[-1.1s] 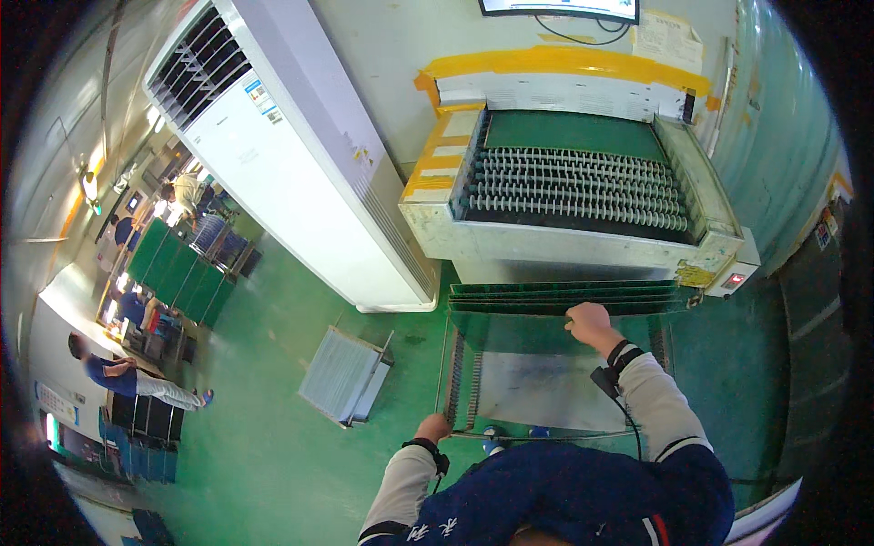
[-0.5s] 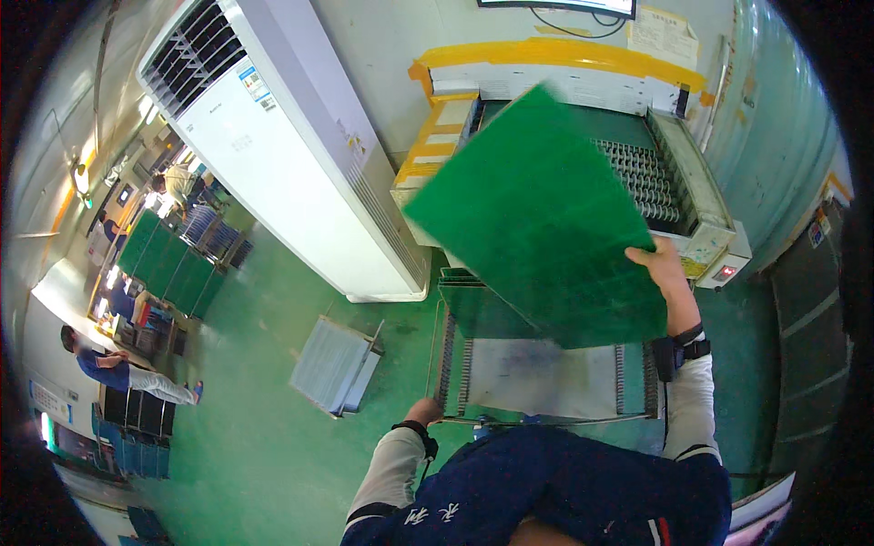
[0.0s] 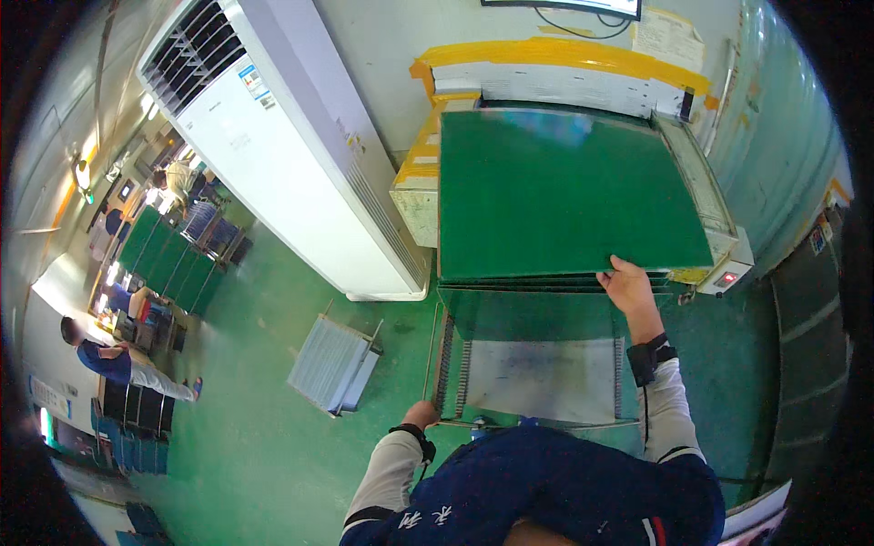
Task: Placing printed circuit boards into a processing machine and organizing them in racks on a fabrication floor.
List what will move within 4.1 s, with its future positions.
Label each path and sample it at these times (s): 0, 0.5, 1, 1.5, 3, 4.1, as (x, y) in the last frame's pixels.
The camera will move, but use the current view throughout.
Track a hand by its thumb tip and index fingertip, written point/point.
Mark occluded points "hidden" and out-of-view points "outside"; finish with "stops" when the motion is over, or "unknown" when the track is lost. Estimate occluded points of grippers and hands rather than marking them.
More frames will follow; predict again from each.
large green circuit board: (563, 194) (570, 204) (567, 192) (568, 186) (567, 154) (567, 154)
right hand: (615, 258)/(613, 253) (590, 255)/(592, 258) (581, 249)/(576, 256) (580, 237)/(577, 244) (568, 254)/(570, 239) (553, 279)/(556, 262)

